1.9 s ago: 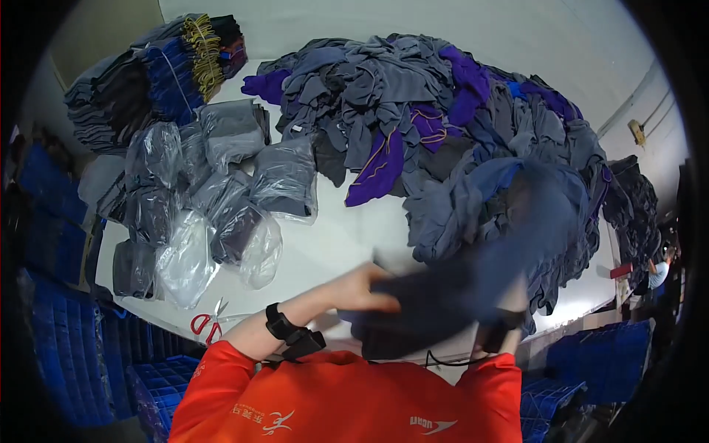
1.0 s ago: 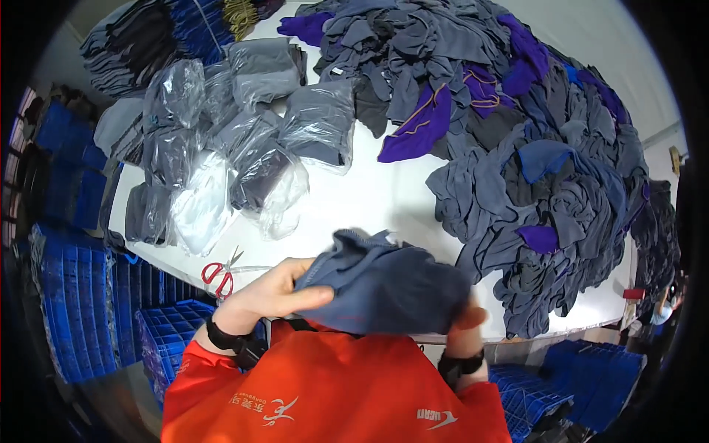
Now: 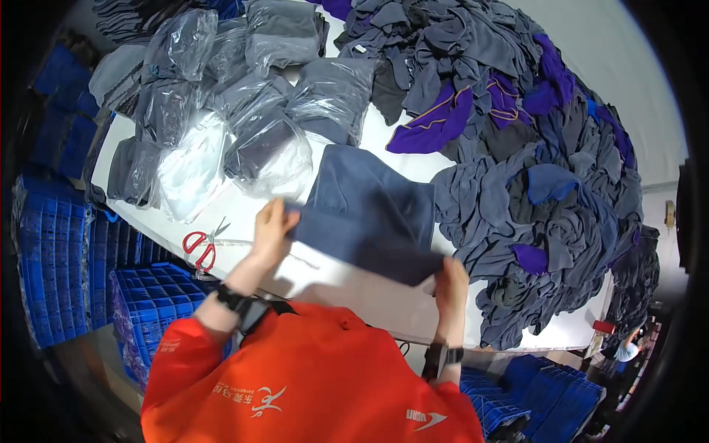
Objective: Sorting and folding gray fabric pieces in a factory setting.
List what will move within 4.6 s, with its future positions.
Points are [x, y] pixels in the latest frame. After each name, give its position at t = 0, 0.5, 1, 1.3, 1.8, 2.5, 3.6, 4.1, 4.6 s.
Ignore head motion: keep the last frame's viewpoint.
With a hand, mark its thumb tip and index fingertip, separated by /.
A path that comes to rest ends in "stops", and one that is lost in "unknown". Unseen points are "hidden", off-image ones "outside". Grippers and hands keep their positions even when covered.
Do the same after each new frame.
blue-gray fabric piece: [369, 216] [357, 208] [338, 216] [300, 242] [318, 246] hidden hidden hidden hidden
clear plastic bag of folded fabric: [269, 155] [269, 155] [246, 158] [251, 181] [269, 188] [264, 160] [274, 163] stops
left hand: [283, 202]/[289, 205] [324, 232]/[313, 210] [248, 198]/[249, 186] [277, 235]/[278, 225] [278, 219]/[279, 210] [273, 187]/[271, 186] [269, 189]/[271, 184] [276, 193]/[276, 192] [267, 199]/[270, 192]
right hand: [433, 262]/[434, 262] [345, 240]/[350, 220] [332, 236]/[311, 200] [308, 202]/[298, 203] [316, 201]/[309, 202] unknown

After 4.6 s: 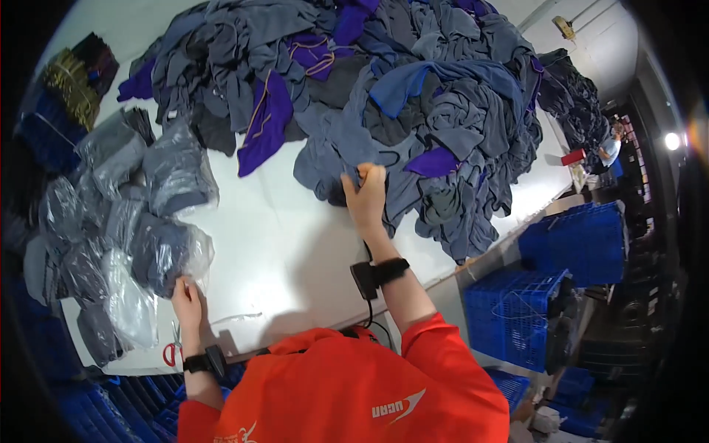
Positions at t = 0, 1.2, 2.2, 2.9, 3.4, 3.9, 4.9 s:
gray fabric piece: [338, 155] [325, 257] [353, 295] [331, 260] [317, 254] [321, 228] hidden
clear plastic bag of folded fabric: [172, 255] [174, 258] [174, 258] [174, 258] [174, 258] [174, 258] [204, 275]
left hand: [190, 285]/[189, 279] [318, 266]/[334, 266] [210, 246]/[208, 238] [246, 273]/[248, 277] [306, 269]/[298, 258] [311, 262]/[286, 239] [273, 305]/[274, 287]
right hand: [347, 178]/[359, 172] [370, 260]/[331, 260] [512, 250]/[506, 246] [418, 304]/[415, 300] [324, 284]/[329, 260] [321, 226]/[315, 222] [227, 276]/[225, 258]

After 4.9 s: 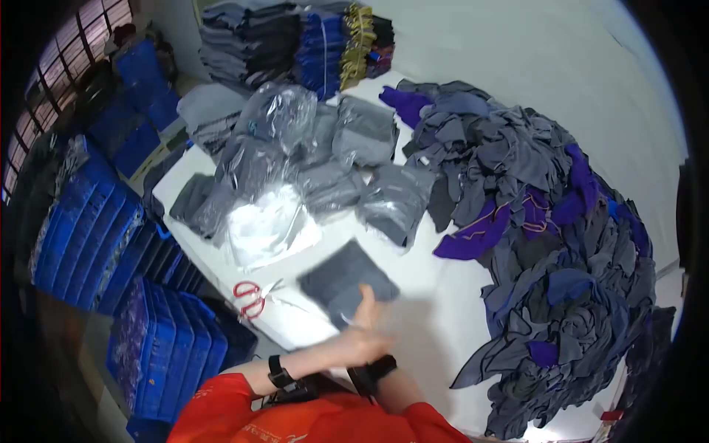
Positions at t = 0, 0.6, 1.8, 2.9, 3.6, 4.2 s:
gray fabric piece with black trim: [491, 354] [499, 350] [465, 370] [438, 343] [415, 318] [410, 324]
clear plastic bag of folded fabric: [348, 284] [390, 151] [416, 160] stops
left hand: [377, 351]/[391, 343] [391, 169]/[397, 163] [446, 363]/[452, 367] [385, 302]/[371, 307] [280, 246]/[269, 223] [257, 240]/[249, 238]
right hand: [355, 299]/[363, 287] [449, 364]/[467, 361] [477, 404]/[458, 368] [474, 383]/[471, 389] [393, 299]/[397, 302] [391, 334]/[389, 298]

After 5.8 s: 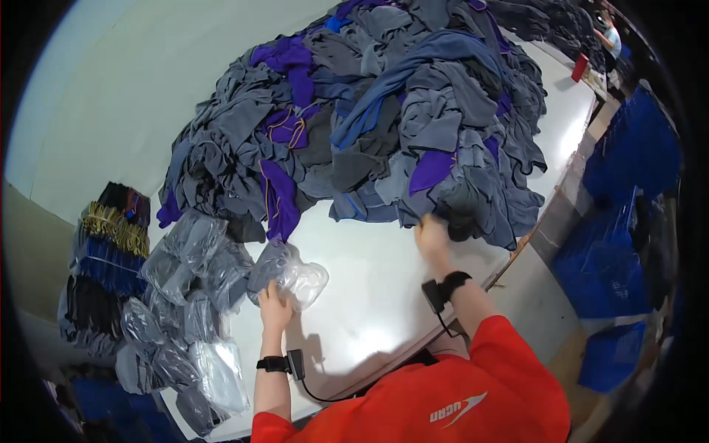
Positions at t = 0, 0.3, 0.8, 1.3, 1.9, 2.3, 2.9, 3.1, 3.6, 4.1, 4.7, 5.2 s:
gray fabric piece with black trim: [427, 208] [442, 210] [493, 290] [399, 321] [419, 306] [412, 360] [385, 262] [400, 287] [366, 263] [369, 273] [336, 284] [337, 319]
clear plastic bag: [288, 277] [280, 286] [280, 286] [280, 286] [280, 286] [280, 286] [280, 286] [280, 286] [280, 286] [274, 287] [274, 292] [280, 298]
left hand: [284, 295]/[271, 282] [288, 298]/[267, 274] [403, 317]/[405, 291] [367, 308]/[386, 286] [365, 309]/[371, 298] [349, 380]/[356, 348] [283, 309]/[279, 287] [337, 343]/[333, 338] [415, 290]/[414, 280] [291, 302]/[282, 289] [301, 312]/[301, 315] [306, 327]/[303, 321]
right hand: [415, 232]/[421, 226] [445, 203]/[449, 205] [485, 298]/[450, 296] [417, 297]/[412, 282] [475, 298]/[449, 266] [509, 356]/[495, 316] [523, 235]/[528, 230] [498, 302]/[499, 298] [399, 292]/[400, 257] [372, 281]/[350, 259] [332, 293]/[317, 268] [328, 310]/[322, 301]

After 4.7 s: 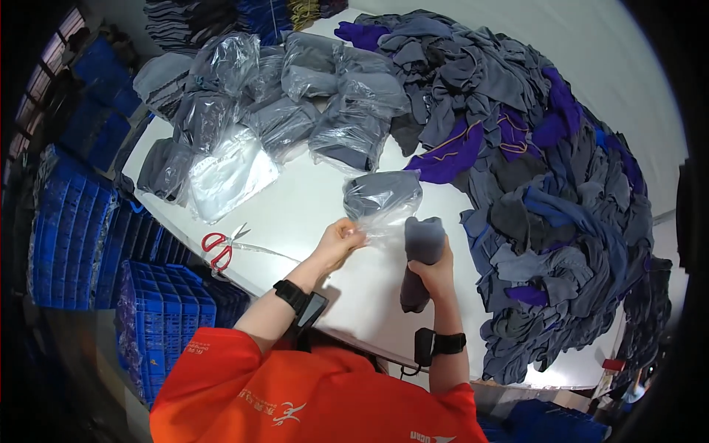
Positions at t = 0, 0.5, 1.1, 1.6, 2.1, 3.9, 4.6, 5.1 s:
gray fabric piece with black trim: [421, 260] [372, 270] hidden hidden hidden hidden hidden hidden
gray fabric piece with black trim: hidden hidden [489, 283] [500, 337] [435, 346] [471, 340] [426, 299] [430, 267]
clear plastic bag: [382, 203] [380, 215] [369, 197] [382, 200] stops
left hand: [360, 232]/[357, 234] [353, 248]/[358, 242] [337, 223]/[350, 209] [433, 302]/[464, 296] [479, 336]/[487, 329] [434, 243]/[438, 229] [368, 278]/[361, 277] [415, 303]/[423, 295]
right hand: [411, 262]/[426, 233] [377, 257]/[379, 246] [483, 291]/[489, 295] [438, 369]/[441, 370] [441, 327]/[454, 302] [563, 379]/[568, 364] [437, 385]/[444, 378] [406, 322]/[435, 309]

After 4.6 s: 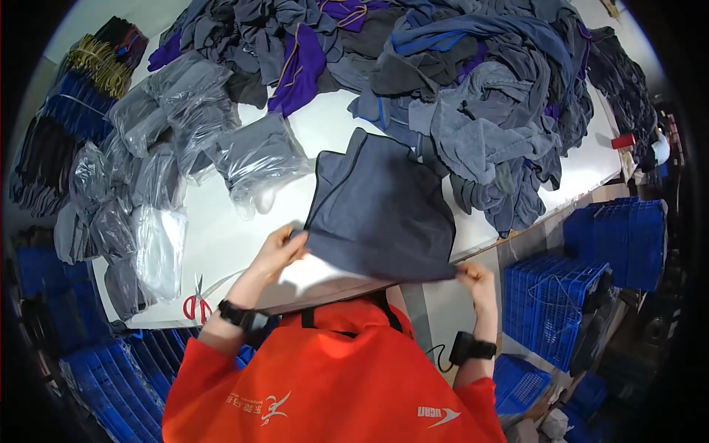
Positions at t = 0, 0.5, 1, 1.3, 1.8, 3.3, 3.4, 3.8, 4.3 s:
gray fabric piece with black trim: [379, 210] [360, 179] [356, 189] [349, 211] [306, 217] hidden hidden hidden hidden
gray fabric piece: hidden hidden hidden hidden hidden [437, 257] [461, 325] [368, 261] [384, 168]
clear plastic bag: [261, 161] [261, 161] [263, 168] [254, 169] [275, 184] [254, 127] stops
left hand: [308, 235]/[305, 238] [374, 220]/[375, 208] [262, 218]/[253, 197] [248, 194]/[245, 187] [283, 240]/[278, 217] [399, 263]/[426, 241] [392, 275]/[411, 255] [340, 276]/[349, 239] [212, 197]/[215, 182]
right hand: [459, 277]/[461, 265] [381, 243]/[395, 212] [340, 201]/[324, 178] [344, 228]/[322, 200] [313, 188]/[303, 189] [458, 412]/[454, 396] [470, 332]/[495, 315] [437, 263]/[423, 240] [564, 186]/[559, 175]

